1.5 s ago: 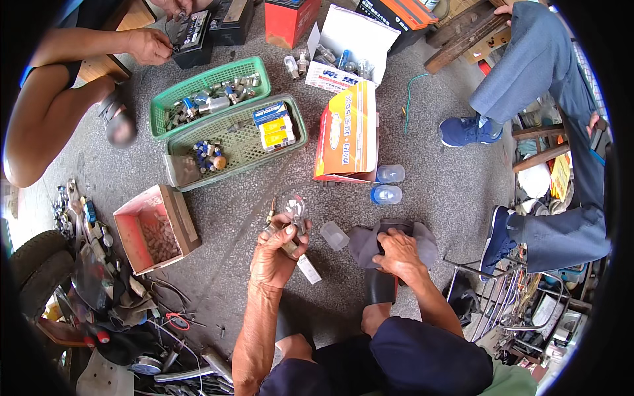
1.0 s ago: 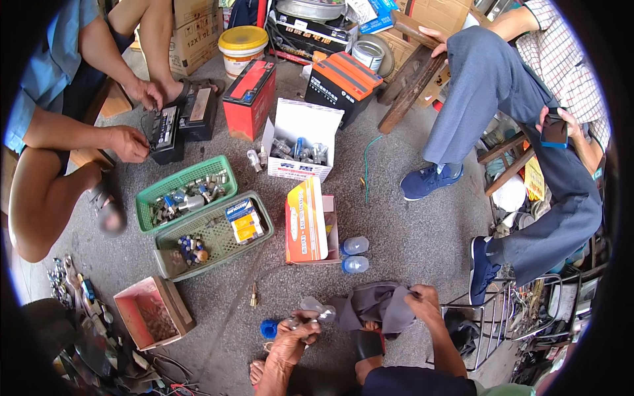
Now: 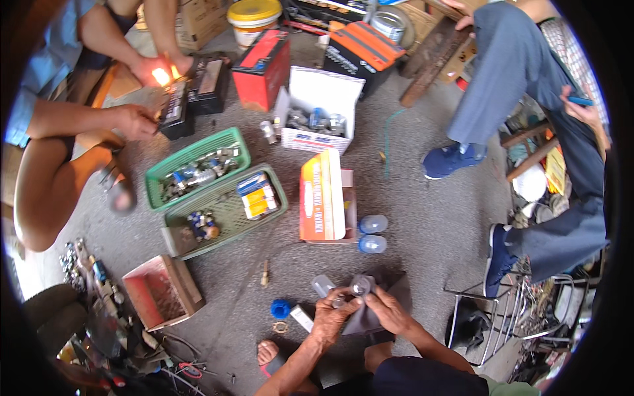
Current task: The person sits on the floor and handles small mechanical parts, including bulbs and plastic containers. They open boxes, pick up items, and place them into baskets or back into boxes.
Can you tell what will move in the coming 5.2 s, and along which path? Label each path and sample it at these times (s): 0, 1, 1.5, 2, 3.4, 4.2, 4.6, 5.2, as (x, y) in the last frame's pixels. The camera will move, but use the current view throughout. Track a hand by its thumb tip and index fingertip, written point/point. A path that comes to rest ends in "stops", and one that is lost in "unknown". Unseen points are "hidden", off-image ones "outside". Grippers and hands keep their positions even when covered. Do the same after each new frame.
glass bulb with metal base: (352, 292) (335, 299) (168, 177) (171, 189) (166, 187) stops
gray cloth: (376, 305) (367, 311) (371, 301) (374, 299) (375, 296) (392, 293) stops
small white bulb box: (302, 318) (302, 318) (302, 318) (302, 318) (311, 322) (310, 293) (306, 293) (305, 300)
left hand: (360, 302)/(356, 293) (355, 307)/(348, 289) (188, 174)/(179, 172) (168, 176)/(174, 172) (302, 326)/(310, 313) (314, 308)/(306, 285) (302, 304)/(288, 282) (314, 311)/(310, 288)
right hand: (366, 297)/(360, 287) (363, 300)/(364, 296) (375, 296)/(376, 298) (375, 299)/(377, 302) (391, 286)/(398, 280) (317, 312)/(314, 279) (322, 298)/(316, 278) (316, 308)/(312, 285)

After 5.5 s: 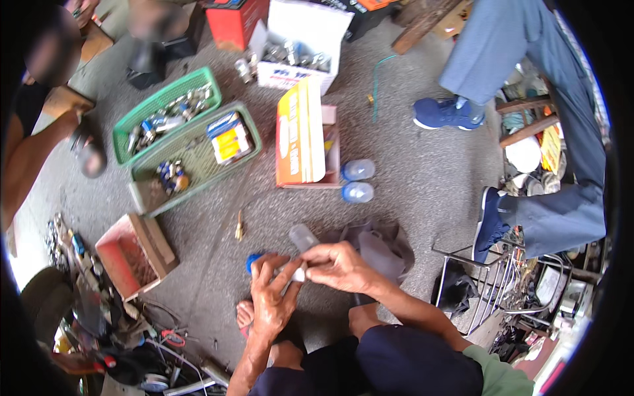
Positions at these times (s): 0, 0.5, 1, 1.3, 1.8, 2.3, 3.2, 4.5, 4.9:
small white bulb box: (296, 272) (295, 273) (301, 272) (306, 264) (306, 262) (293, 266) (302, 267) (279, 269) (278, 266)
left hand: (300, 281)/(300, 261) (308, 284)/(307, 262) (307, 282)/(306, 260) (307, 276)/(304, 256) (304, 272)/(303, 252) (311, 275)/(298, 257) (310, 278)/(289, 241) (291, 278)/(281, 247) (291, 273)/(275, 245)
right hand: (306, 273)/(299, 260) (306, 275)/(301, 266) (306, 273)/(304, 264) (306, 267)/(305, 260) (310, 260)/(303, 251) (312, 263)/(309, 257) (313, 267)/(297, 254) (323, 240)/(311, 235) (323, 241)/(313, 231)

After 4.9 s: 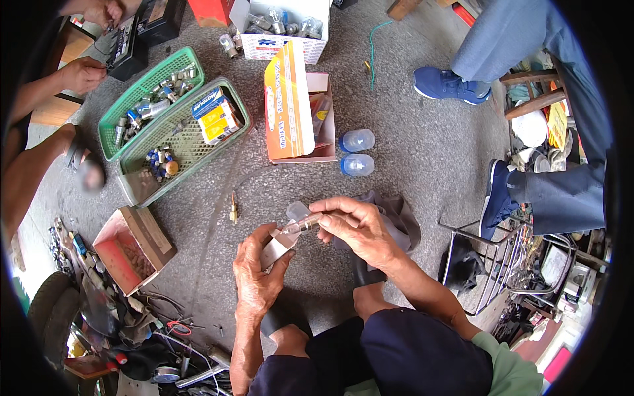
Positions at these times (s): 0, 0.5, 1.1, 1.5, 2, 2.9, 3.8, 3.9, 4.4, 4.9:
small white bulb box: (276, 248) (280, 245) (279, 247) (280, 247) (282, 246) (289, 249) (290, 255) (293, 258) (301, 245) (286, 245)
slim halogen bulb: (302, 224) (304, 216) (307, 216) (309, 214) (311, 210) (305, 242) hidden hidden hidden hidden
left hand: (290, 256)/(271, 227) (292, 254)/(272, 226) (292, 254)/(273, 226) (292, 256)/(274, 227) (294, 255)/(276, 227) (292, 258)/(290, 227) (306, 268)/(290, 240) (309, 267)/(292, 239) (309, 259)/(299, 239) (300, 248)/(282, 229)
right hand: (322, 220)/(311, 210) (323, 226)/(316, 203) (330, 217)/(308, 209) (331, 216)/(309, 211) (333, 209)/(317, 215) (317, 242)/(311, 233) (305, 264)/(299, 253) (307, 264)/(299, 254) (307, 245)/(307, 226) (291, 242)/(286, 227)

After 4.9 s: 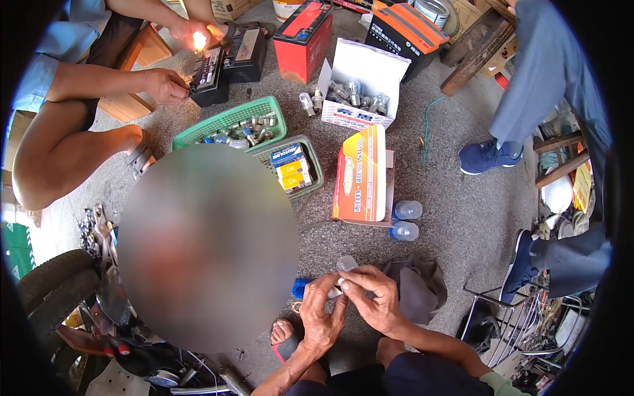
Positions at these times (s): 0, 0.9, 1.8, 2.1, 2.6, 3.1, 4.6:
small white bulb box: (337, 289) (326, 284) (332, 282) (333, 286) (333, 288) (333, 300) (300, 277)
left hand: (346, 294)/(335, 275) (334, 290)/(311, 264) (342, 291)/(331, 276) (332, 297)/(328, 272) (339, 301)/(337, 272) (335, 316)/(330, 275) (321, 280)/(313, 269)
right hand: (343, 287)/(340, 274) (344, 267)/(337, 260) (347, 292)/(338, 282) (341, 293)/(336, 281) (344, 287)/(345, 280) (347, 291)/(347, 290) (345, 272)/(332, 271)

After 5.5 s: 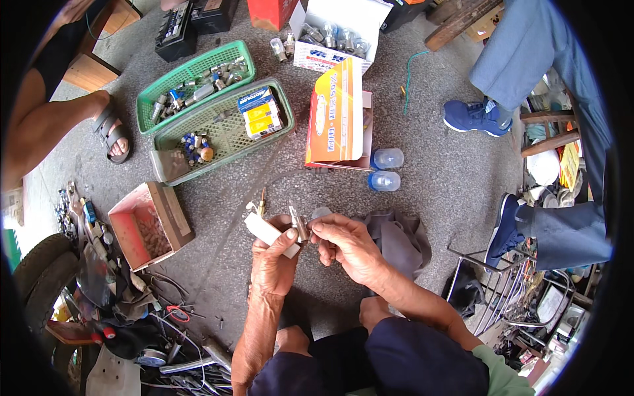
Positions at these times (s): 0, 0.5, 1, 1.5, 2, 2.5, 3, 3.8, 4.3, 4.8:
small white bulb box: (270, 235) (267, 237) (277, 241) (272, 243) (267, 242) (284, 242) (300, 246) (304, 244) (297, 243) (312, 249)
slim halogen bulb: (298, 225) (302, 229) (303, 237) (312, 229) (319, 224) (315, 239) (313, 244) (310, 245) (297, 245) hidden
left hand: (290, 234)/(287, 218) (305, 245)/(293, 225) (312, 246)/(298, 231) (310, 250)/(293, 230) (297, 246)/(284, 228) (304, 247)/(291, 235) (305, 257)/(301, 230) (299, 249)/(309, 242) (279, 240)/(306, 235) (302, 247)/(317, 248)
right hand: (319, 227)/(310, 227) (312, 231)/(304, 233) (308, 239)/(306, 236) (318, 237)/(306, 231) (328, 228)/(313, 225) (320, 247)/(319, 235) (310, 251)/(315, 238) (314, 253)/(312, 232) (312, 256)/(305, 235) (316, 253)/(308, 236)

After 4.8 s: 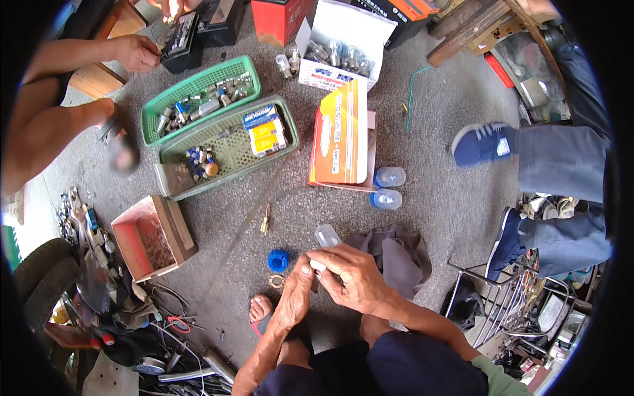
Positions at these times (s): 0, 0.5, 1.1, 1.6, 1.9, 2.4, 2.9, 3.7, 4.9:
small white bulb box: (316, 266) (319, 268) (306, 277) (228, 144) (265, 113) (263, 107) stops
blue plastic cap: (277, 260) (277, 260) (277, 260) (277, 260) (277, 260) (277, 260) (280, 257) (301, 261) (229, 229)
clear plastic cover: (328, 237) (328, 237) (328, 237) (328, 237) (328, 237) (328, 237) (331, 234) (321, 254) (232, 221)
left hand: (306, 263)/(320, 264) (334, 280)/(325, 253) (330, 286)/(323, 266) (225, 160)/(222, 136) (256, 131)/(257, 108) (239, 163)/(233, 155) (291, 266)/(274, 243) (319, 276)/(303, 259) (247, 227)/(220, 216)
right hand: (319, 270)/(312, 253) (323, 264)/(316, 250) (309, 281)/(299, 261) (331, 257)/(336, 233) (331, 265)/(334, 249) (349, 248)/(354, 233) (326, 245)/(333, 218) (303, 272)/(312, 236) (389, 181)/(399, 164)

